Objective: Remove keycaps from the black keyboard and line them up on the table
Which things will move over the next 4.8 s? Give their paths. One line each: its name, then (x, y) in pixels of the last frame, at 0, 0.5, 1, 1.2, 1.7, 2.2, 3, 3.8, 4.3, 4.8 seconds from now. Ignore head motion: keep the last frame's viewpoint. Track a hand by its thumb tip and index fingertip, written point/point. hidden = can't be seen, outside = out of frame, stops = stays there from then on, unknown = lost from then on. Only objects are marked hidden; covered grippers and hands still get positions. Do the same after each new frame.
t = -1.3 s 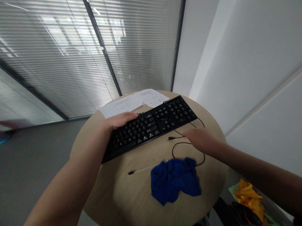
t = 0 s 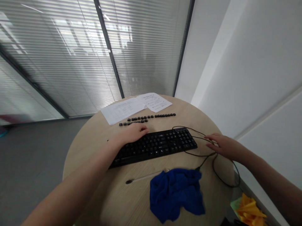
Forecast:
black keyboard: (153, 146) (148, 149) stops
black keyboard cable: (215, 154) (214, 145) stops
keycap puller with black handle: hidden hidden hidden (191, 120) (157, 121) (158, 120) (150, 135) (149, 135) stops
left hand: (148, 130)/(147, 134) (124, 136)/(124, 140) (123, 139)/(122, 143) (123, 137)/(123, 142) (135, 141)/(139, 142) (139, 144)/(144, 143) (138, 144)/(141, 144) stops
right hand: (206, 144)/(203, 139) (203, 138)/(201, 138) (202, 128)/(200, 131) (189, 111)/(184, 120) (153, 125)/(154, 123) (156, 115)/(155, 122) (148, 136)/(148, 140) (146, 136)/(148, 141) (144, 141)/(145, 144) (145, 142)/(146, 143)

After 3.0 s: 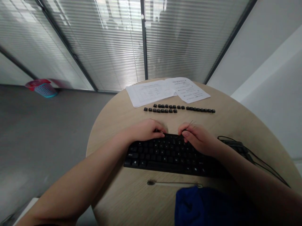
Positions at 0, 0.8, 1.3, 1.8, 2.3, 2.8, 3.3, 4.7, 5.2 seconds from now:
keycap puller with black handle: (184, 131) (183, 131) (180, 134) (181, 133) (193, 125) (186, 128) (188, 134) hidden hidden
black keycap: hidden hidden hidden hidden (183, 133) (172, 130) (172, 132) (181, 111) (178, 110)
left hand: (163, 136)/(167, 137) (164, 136)/(166, 137) (163, 135)/(166, 136) (164, 136)/(166, 136) (163, 136)/(166, 136) (168, 132)/(173, 126) (168, 133)/(168, 132) (159, 127)/(162, 126) (159, 129)/(161, 130)
right hand: (181, 132)/(179, 137) (179, 132)/(179, 138) (175, 137)/(175, 140) (175, 138)/(175, 139) (193, 121)/(188, 126) (185, 128)/(179, 129) (182, 135)/(177, 137) (183, 113)/(181, 112) (178, 113)/(177, 111)

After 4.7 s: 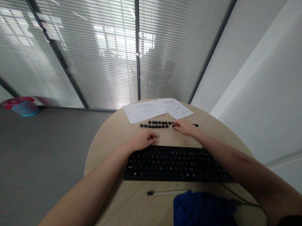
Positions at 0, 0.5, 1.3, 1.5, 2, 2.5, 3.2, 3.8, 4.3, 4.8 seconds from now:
black keyboard: (178, 163) (178, 163) (178, 163) (178, 163) (178, 163) (178, 163) (178, 163) (183, 159) (183, 160) (182, 164)
keycap puller with black handle: hidden hidden (185, 139) (182, 142) (181, 143) (179, 144) (176, 148) (180, 144) (180, 144) (192, 135)
left hand: (156, 140)/(158, 139) (156, 142)/(157, 143) (157, 143)/(157, 145) (157, 143)/(159, 144) (157, 143)/(159, 142) (157, 146)/(159, 143) (158, 147)/(159, 144) (158, 146)/(159, 146) (170, 165)/(170, 146) (169, 168)/(171, 148)
right hand: (174, 128)/(173, 127) (171, 127)/(170, 126) (182, 132)/(182, 141) (178, 144)/(179, 147) (177, 145)/(178, 149) (176, 142)/(177, 146) (173, 151)/(174, 155) (177, 138)/(179, 146) (177, 139)/(178, 147) (192, 121)/(192, 133)

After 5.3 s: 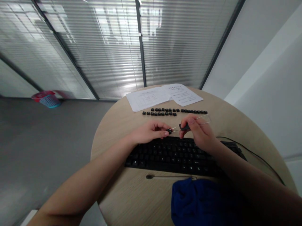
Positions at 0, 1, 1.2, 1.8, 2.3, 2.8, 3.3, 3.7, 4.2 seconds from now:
keycap puller with black handle: (184, 127) (179, 134) (180, 133) hidden hidden (191, 134) (191, 136) stops
black keycap: (170, 131) (169, 134) (170, 132) (178, 113) stops
left hand: (169, 136)/(173, 134) (168, 138)/(169, 139) (169, 136)/(172, 137) (159, 124)/(161, 124) (159, 123)/(160, 125) (162, 135)/(164, 133) (162, 138)/(164, 136) stops
right hand: (188, 118)/(182, 128) (171, 137)/(164, 133) (174, 134)/(170, 131) (179, 116)/(178, 114) (182, 111)/(181, 110) (189, 128)/(189, 135) (189, 133)/(189, 140) (186, 134)/(189, 142) (185, 134)/(188, 141)

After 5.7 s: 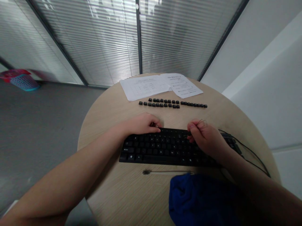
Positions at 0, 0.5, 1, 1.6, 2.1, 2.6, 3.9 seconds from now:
keycap puller with black handle: (191, 131) (189, 132) (190, 130) (196, 126) (184, 134) (192, 131) (196, 116)
black keycap: hidden hidden hidden (185, 135) (176, 134) (178, 130) (185, 116)
left hand: (159, 131)/(160, 131) (159, 131)/(160, 132) (159, 132)/(160, 132) (159, 132)/(159, 133) (159, 131)/(160, 131) (172, 133)/(174, 127) (165, 129)/(165, 128)
right hand: (188, 125)/(189, 133) (187, 128)/(189, 137) (187, 122)/(188, 128) (197, 115)/(196, 125) (178, 138)/(173, 134) (180, 132)/(181, 133) (185, 119)/(183, 116)

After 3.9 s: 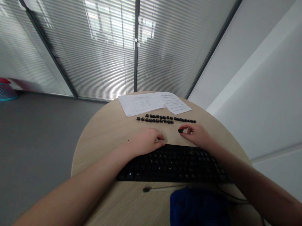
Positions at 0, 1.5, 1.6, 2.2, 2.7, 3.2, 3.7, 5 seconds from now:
keycap puller with black handle: (190, 131) (206, 132) (200, 142) (193, 144) (190, 146) (189, 145) (187, 145) (188, 148)
left hand: (164, 144)/(163, 142) (157, 138)/(157, 139) (157, 139)/(157, 140) (158, 141)/(156, 143) (160, 146)/(155, 145) stops
right hand: (181, 134)/(178, 131) (210, 120)/(198, 131) (201, 129)/(198, 142) (191, 141)/(190, 147) (188, 147)/(188, 152) (187, 146)/(186, 150) (185, 146)/(185, 151) (185, 151)/(185, 154)

